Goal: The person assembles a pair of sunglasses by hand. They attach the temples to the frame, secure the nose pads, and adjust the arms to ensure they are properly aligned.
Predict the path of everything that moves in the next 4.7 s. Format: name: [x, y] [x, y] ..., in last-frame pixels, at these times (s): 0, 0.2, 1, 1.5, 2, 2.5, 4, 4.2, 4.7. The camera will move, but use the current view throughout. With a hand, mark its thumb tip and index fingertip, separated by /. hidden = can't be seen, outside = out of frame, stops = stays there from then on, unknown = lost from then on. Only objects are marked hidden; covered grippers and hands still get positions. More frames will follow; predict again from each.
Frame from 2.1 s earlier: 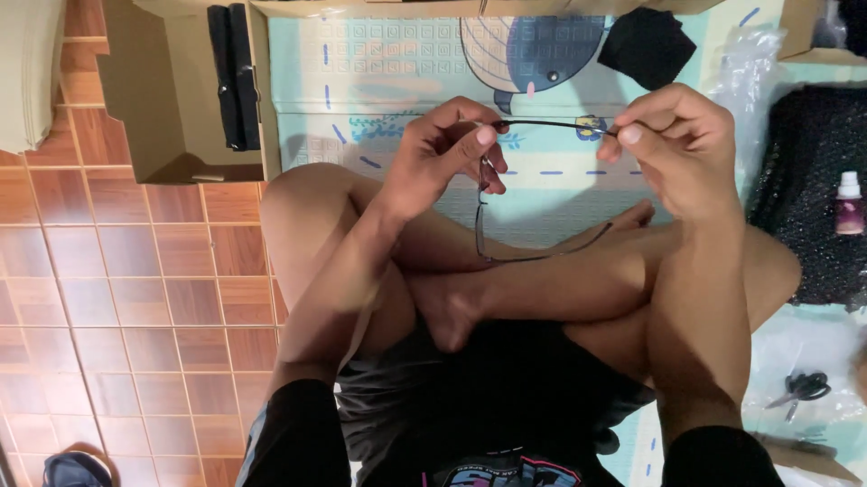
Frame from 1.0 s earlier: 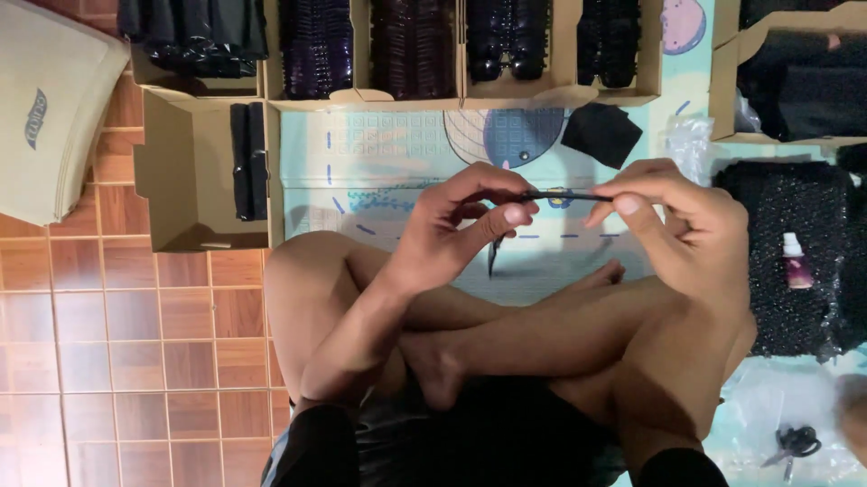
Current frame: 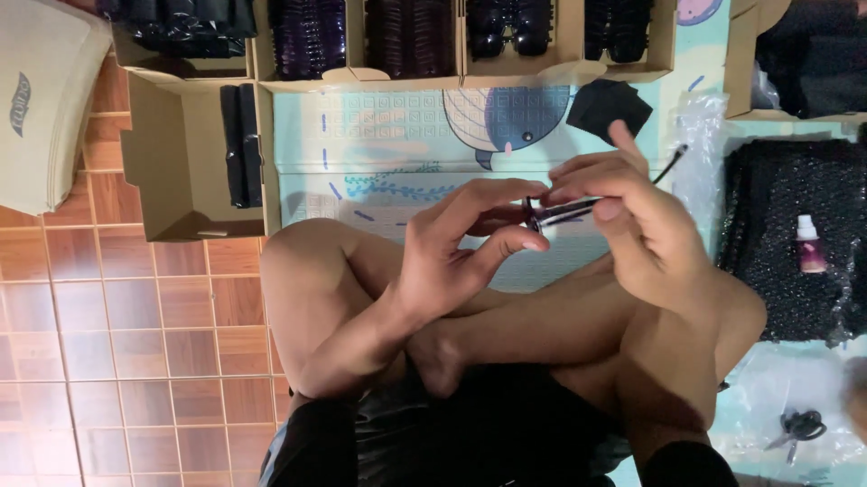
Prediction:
thin-framed tinted sunglasses: [536, 215] [521, 214] [519, 195] [477, 236] [495, 229] [516, 227] [518, 230] [484, 178] [491, 151]
left hand: [538, 239]/[530, 190] [527, 223]/[515, 182] [525, 206]/[524, 144] [509, 202]/[522, 166] [517, 197]/[532, 155] [511, 208]/[525, 148] [513, 199]/[531, 154] [466, 150]/[471, 103] [494, 170]/[472, 86]
right hand: [597, 204]/[563, 201] [574, 202]/[551, 196] [531, 212]/[552, 184] [603, 226]/[586, 211] [630, 175]/[598, 164] [581, 180]/[574, 185] [598, 158]/[593, 158] [580, 171]/[567, 151] [581, 181]/[552, 197]

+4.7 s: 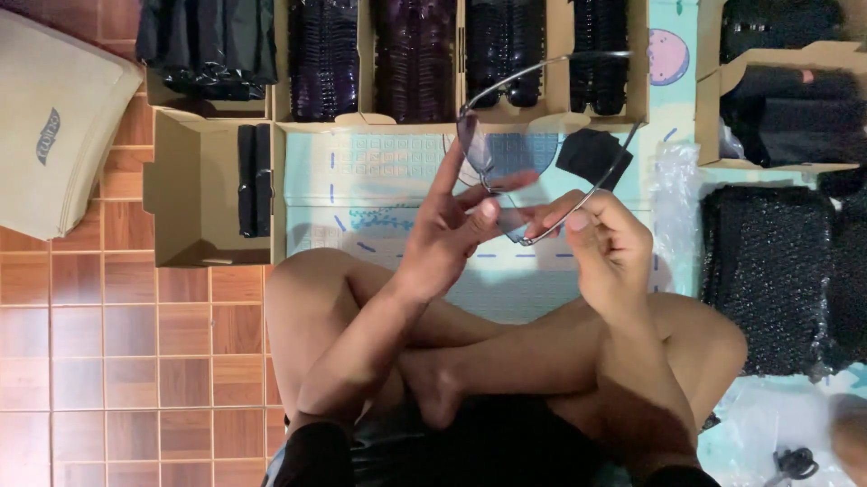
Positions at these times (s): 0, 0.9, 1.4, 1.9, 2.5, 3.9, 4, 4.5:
thin-framed tinted sunglasses: [490, 187] [511, 204] [485, 186] [511, 194] [497, 197] [517, 252] [516, 253] [518, 267]
left hand: [493, 203]/[473, 131] [522, 234]/[522, 192] [492, 192]/[494, 171] [518, 224]/[518, 182] [504, 229]/[511, 184] [527, 265]/[527, 243] [529, 268]/[530, 245] [532, 294]/[539, 251]
right hand: [570, 214]/[544, 228] [538, 219]/[531, 236] [538, 227]/[550, 205] [536, 235]/[527, 222] [613, 187]/[605, 177] [562, 288]/[557, 239] [553, 291]/[553, 237] [549, 310]/[561, 252]

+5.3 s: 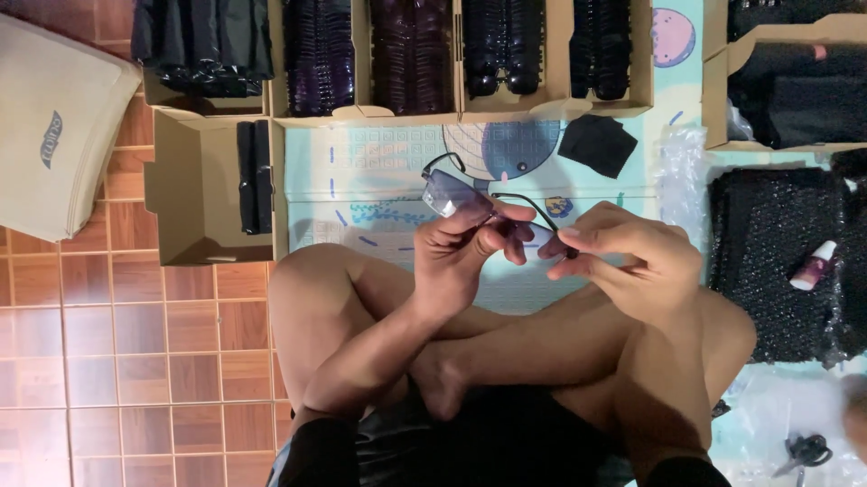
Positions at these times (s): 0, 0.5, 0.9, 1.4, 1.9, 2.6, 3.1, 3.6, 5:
thin-framed tinted sunglasses: [499, 221] [504, 222] [504, 224] [504, 216] [507, 223] [515, 200] [520, 206] [532, 198] [546, 211]
left hand: [499, 234]/[509, 224] [511, 235]/[514, 222] [520, 229]/[526, 222] [506, 222]/[516, 223] [510, 228]/[520, 216] [506, 209]/[503, 194] [505, 217]/[511, 196] [526, 217]/[509, 177] [540, 238]/[537, 207]
right hand: [552, 263]/[560, 237] [537, 266]/[553, 223] [526, 245]/[542, 208] [535, 246]/[551, 204] [531, 239]/[548, 202] [539, 225]/[558, 193] [569, 205]/[559, 206] [566, 192]/[557, 185] [570, 189]/[561, 172]

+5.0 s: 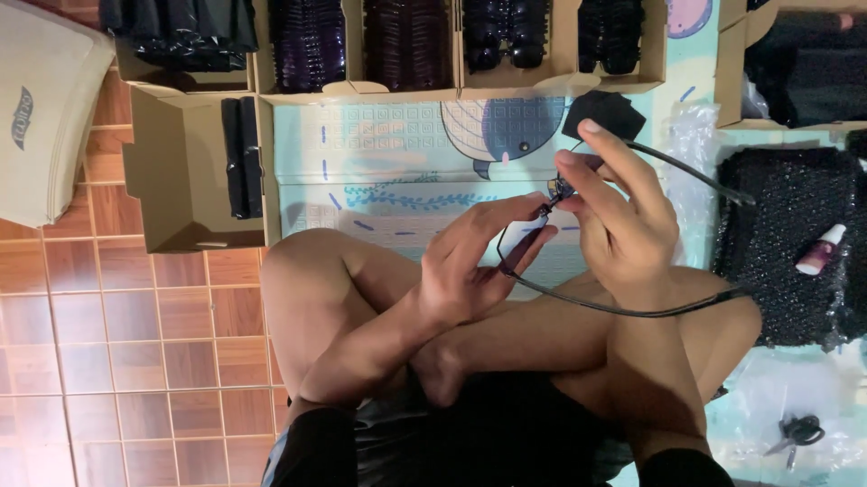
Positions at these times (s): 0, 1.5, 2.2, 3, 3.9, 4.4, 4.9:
thin-framed tinted sunglasses: [551, 203] [511, 245] [525, 238] [540, 249] [529, 234] [520, 248] [533, 244]
left hand: [545, 232]/[543, 200] [497, 201]/[479, 233] [509, 192]/[520, 183] [525, 211]/[521, 216] [522, 209]/[534, 190] [515, 207]/[515, 216] [514, 198]/[516, 209]
right hand: [577, 178]/[569, 159] [521, 216]/[521, 207] [532, 207]/[534, 193] [534, 214]/[534, 216] [545, 203]/[555, 205] [537, 221]/[540, 214] [538, 212]/[546, 177]

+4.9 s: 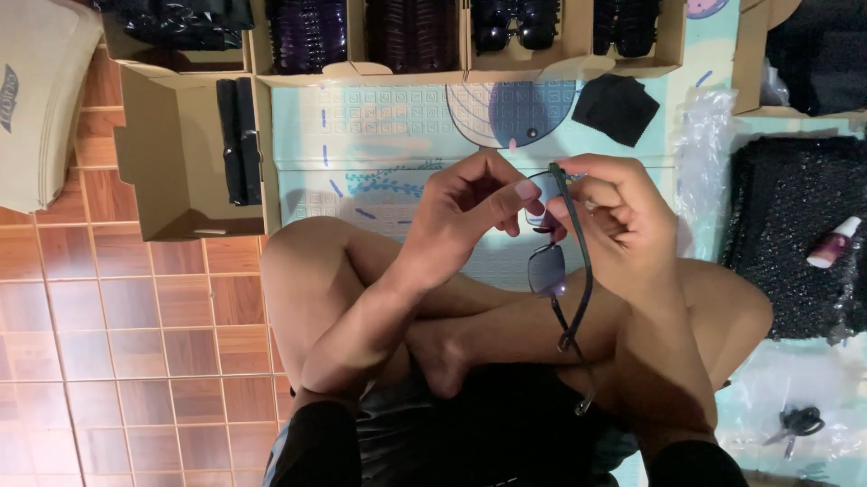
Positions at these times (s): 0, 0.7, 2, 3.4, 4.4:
thin-framed tinted sunglasses: [547, 237] [541, 171] [554, 205] [538, 248] [526, 206]
left hand: [530, 188]/[531, 199] [484, 154]/[473, 159] [549, 236]/[553, 195] [536, 240]/[559, 235] [512, 212]/[533, 205]
right hand: [552, 203]/[563, 166] [603, 206]/[582, 175] [568, 222]/[570, 196] [598, 182]/[600, 175] [572, 230]/[581, 174]

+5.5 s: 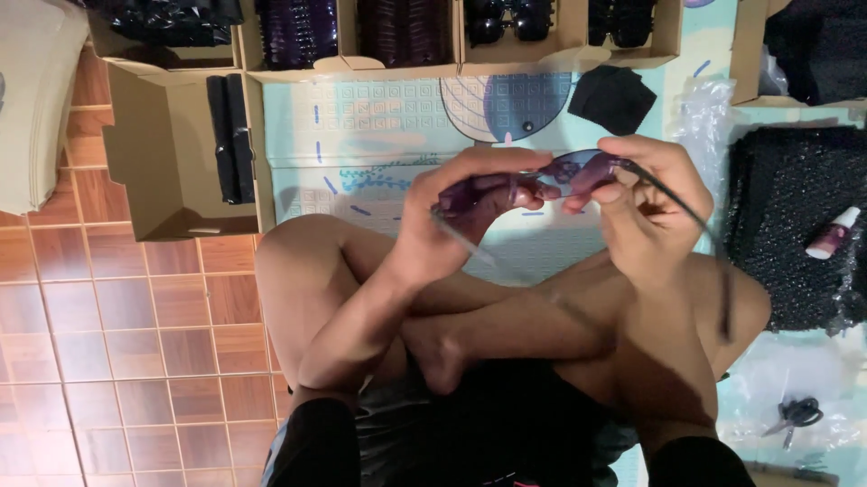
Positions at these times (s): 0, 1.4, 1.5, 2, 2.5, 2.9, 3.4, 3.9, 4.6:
thin-framed tinted sunglasses: [539, 176] [554, 210] [550, 215] [535, 197] [526, 171] [535, 197] [519, 172] [517, 182] [517, 202]
left hand: [524, 198]/[532, 156] [533, 272]/[548, 236] [539, 256]/[554, 230] [558, 242]/[558, 225] [552, 216]/[554, 209] [552, 234]/[559, 244] [542, 205]/[545, 214] [527, 198]/[547, 216] [466, 148]/[472, 168]
right hand: [603, 189]/[610, 146] [576, 159]/[557, 149] [545, 177]/[557, 202] [600, 199]/[587, 163] [588, 201]/[611, 186] [593, 204]/[576, 180] [595, 192]/[624, 178] [598, 189]/[629, 174] [619, 173]/[593, 162]

